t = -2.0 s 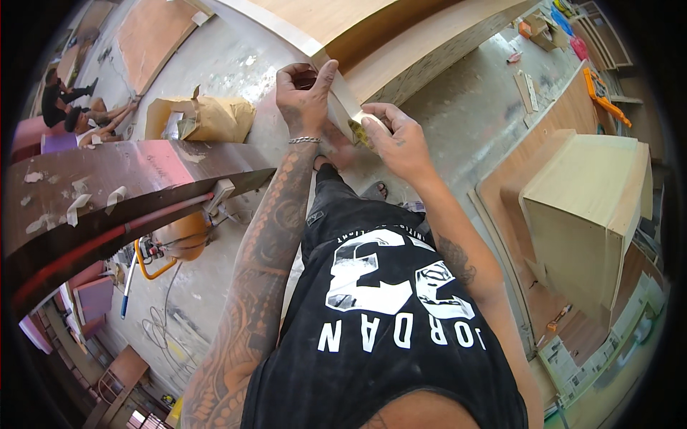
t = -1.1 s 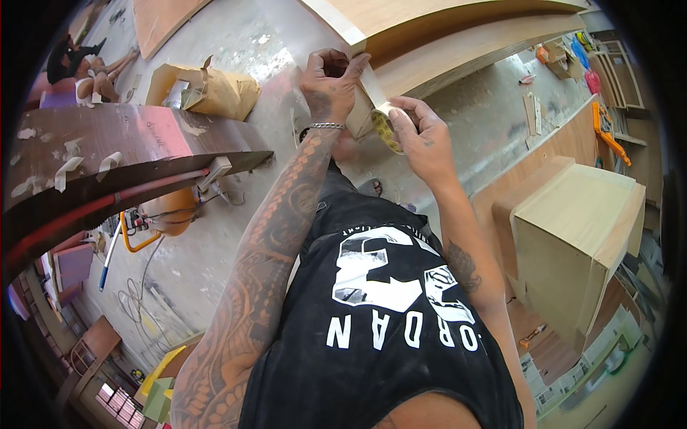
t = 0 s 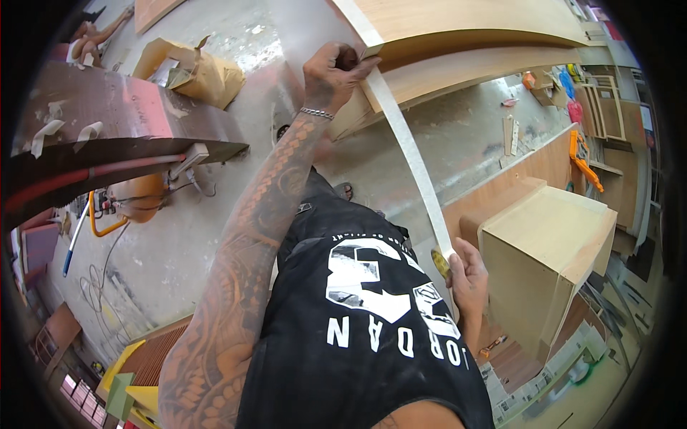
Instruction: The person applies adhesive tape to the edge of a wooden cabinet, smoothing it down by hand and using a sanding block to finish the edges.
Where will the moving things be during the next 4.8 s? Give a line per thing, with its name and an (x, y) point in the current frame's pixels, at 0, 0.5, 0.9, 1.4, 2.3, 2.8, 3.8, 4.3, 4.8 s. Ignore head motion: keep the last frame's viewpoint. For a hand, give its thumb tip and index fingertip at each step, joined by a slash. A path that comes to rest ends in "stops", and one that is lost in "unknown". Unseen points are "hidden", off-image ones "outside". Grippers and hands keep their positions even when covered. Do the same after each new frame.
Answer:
roll of masking tape: (444, 263) (432, 253) (427, 249) (429, 247) (425, 246) (425, 245) (429, 243) (449, 247) (470, 235)
left hand: (376, 58)/(353, 56) (377, 68)/(352, 70) (371, 66)/(351, 69) (371, 68)/(352, 68) (369, 68)/(351, 67) (370, 66)/(351, 65) (376, 78)/(353, 73) (361, 70)/(349, 71) (346, 76)/(336, 73)
right hand: (454, 256)/(456, 242) (441, 242)/(442, 230) (435, 241)/(436, 226) (435, 238)/(437, 225) (433, 238)/(434, 225) (432, 237)/(433, 224) (435, 235)/(436, 221) (461, 246)/(463, 226) (483, 242)/(487, 217)

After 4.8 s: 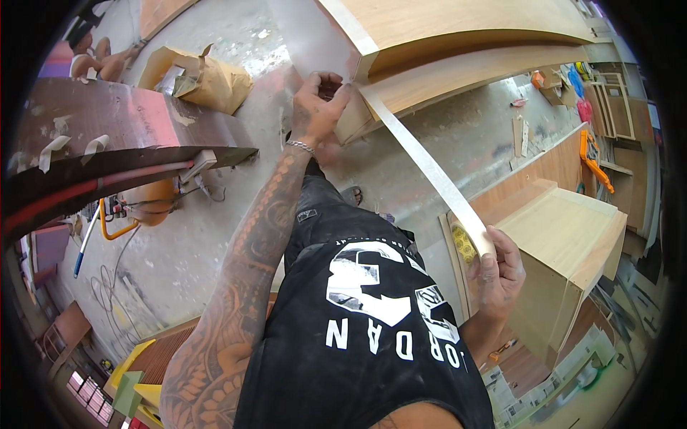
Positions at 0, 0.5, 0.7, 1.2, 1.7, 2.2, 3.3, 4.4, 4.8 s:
roll of masking tape: (471, 245) (486, 258) (484, 258) (481, 262) (477, 270) (477, 275) (477, 264) (491, 269) (491, 263)
left hand: (347, 83)/(338, 80) (356, 79)/(347, 65) (347, 80)/(343, 66) (363, 80)/(340, 69) (365, 81)/(338, 78) (363, 80)/(337, 78) (361, 80)/(344, 79) (353, 76)/(348, 76) (353, 79)/(348, 75)
right hand: (485, 253)/(490, 226) (502, 275)/(508, 242) (496, 270)/(505, 239) (490, 274)/(499, 244) (474, 283)/(481, 258) (466, 293)/(478, 283) (483, 284)/(492, 262) (495, 294)/(507, 267) (495, 276)/(503, 258)

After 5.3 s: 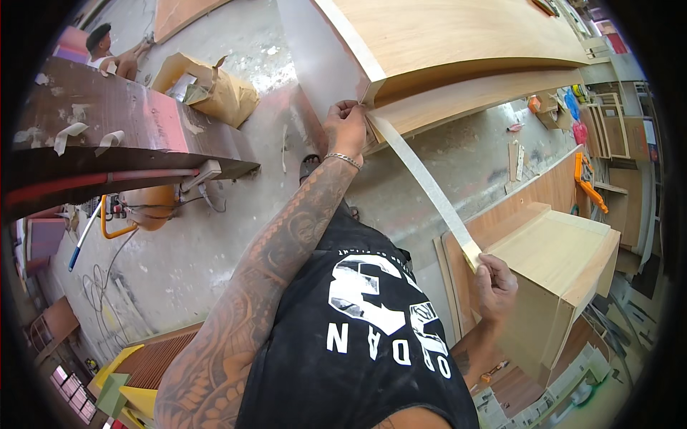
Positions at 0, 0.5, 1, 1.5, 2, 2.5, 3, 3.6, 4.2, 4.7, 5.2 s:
roll of masking tape: (473, 258) (476, 256) (469, 255) (447, 261) (427, 259) (461, 278) (440, 272) (420, 263) (424, 257) (433, 249) (433, 252)
left hand: (361, 103)/(357, 102) (351, 111)/(355, 106) (361, 104)/(357, 105) (361, 104)/(357, 106) (379, 123)/(360, 114) (364, 101)/(355, 107) (365, 101)/(355, 107) (379, 113)/(358, 110) (373, 105)/(346, 102) (396, 137)/(355, 110) outside
right hand: (481, 265)/(481, 254) (486, 262)/(488, 250) (481, 261)/(482, 249) (457, 264)/(457, 253) (439, 256)/(437, 247) (473, 288)/(476, 278) (450, 277)/(450, 268) (432, 259)/(429, 253) (435, 252)/(433, 246) (443, 239)/(441, 234) (443, 244)/(443, 241)

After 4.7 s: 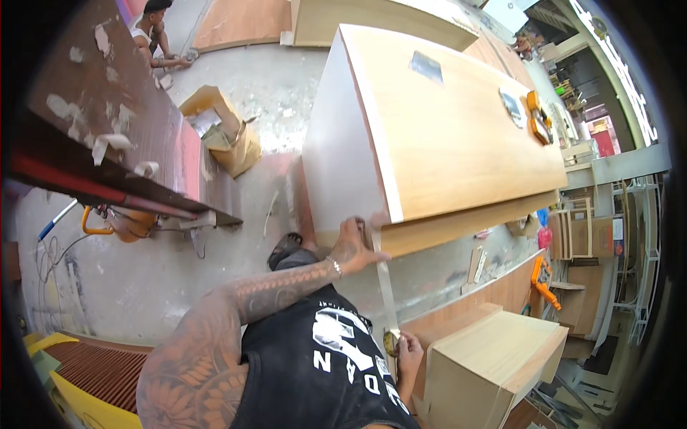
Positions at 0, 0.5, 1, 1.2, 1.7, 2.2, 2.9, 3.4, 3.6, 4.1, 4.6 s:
roll of masking tape: (392, 342) (392, 345) (367, 357) (371, 357) (371, 346) (389, 354) (404, 356) (333, 350) (326, 349) (376, 346) (299, 334)
flat gray metal scraper: (426, 66) (426, 66) (421, 75) (415, 66) (393, 132) (374, 237) (378, 241) (377, 237) (376, 233) (393, 239) (395, 238)
left hand: (387, 253)/(359, 219) (414, 87)/(408, 68) (413, 79)/(417, 57) (410, 71)/(412, 70) (394, 117)/(413, 114) (384, 233)/(387, 224) (389, 238)/(399, 228) (388, 233)/(398, 221) (387, 229)/(392, 219) (390, 236)/(398, 227) (393, 243)/(401, 231)
right hand: (402, 335)/(401, 331) (402, 340)/(402, 337) (373, 356)/(373, 354) (374, 353)/(378, 349) (373, 345)/(378, 338) (392, 352)/(395, 344) (397, 361)/(403, 352) (303, 370)/(307, 361) (287, 372)/(292, 364) (359, 344)/(364, 338) (282, 332)/(283, 323)

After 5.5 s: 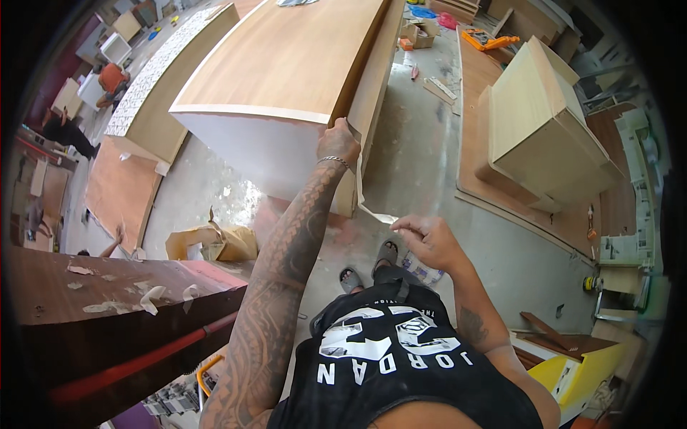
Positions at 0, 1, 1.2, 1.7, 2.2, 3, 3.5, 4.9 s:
roll of masking tape: (406, 226) hidden hidden hidden (422, 198) (377, 67) (349, 97) (323, 47)
flat gray metal scraper: (352, 131) (350, 140) (324, 178) (374, 168) (374, 153) (294, 216) (298, 197) (380, 113)
left hand: (348, 132)/(342, 123) (351, 150)/(345, 141) (322, 173)/(307, 168) (374, 180)/(367, 172) (378, 167)/(370, 161) (282, 221)/(274, 221) (274, 197)/(273, 194) (327, 125)/(284, 128)
right hand: (406, 231)/(399, 227) (456, 165)/(456, 165) (463, 241)/(465, 245) (447, 146)/(444, 144) (415, 175)/(413, 177) (389, 73)/(368, 54) (367, 107)/(346, 83) (380, 98)/(380, 100)

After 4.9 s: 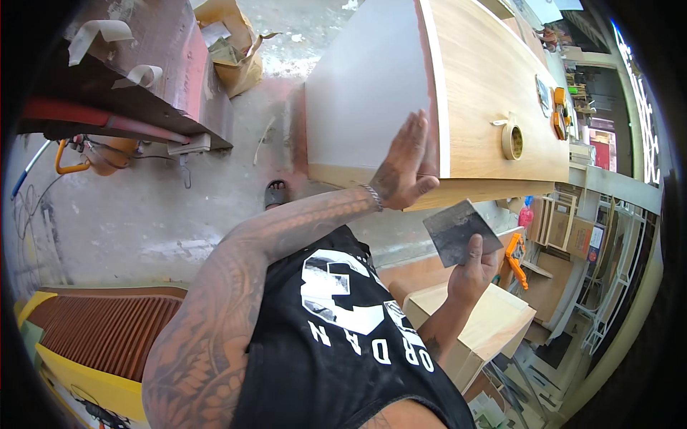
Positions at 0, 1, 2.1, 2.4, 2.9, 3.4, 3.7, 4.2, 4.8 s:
flat gray metal scraper: (462, 233) (453, 240) (433, 248) (418, 247) (407, 242) (393, 257) (379, 266) (369, 279) (356, 296)
left hand: (441, 178)/(423, 116) (417, 169)/(393, 138) (437, 77)/(439, 45) (446, 192)/(464, 162) (440, 171)/(453, 161) (420, 21)/(434, 12) outside (392, 42)/(394, 37) (364, 139)/(350, 131)
right hand: (480, 233)/(475, 230) (466, 240)/(465, 232) (444, 251)/(439, 247) (427, 248)/(423, 246) (419, 239)/(414, 242) (402, 252)/(399, 256) (388, 259)/(386, 260) (366, 274)/(365, 281) (364, 290)/(361, 298)

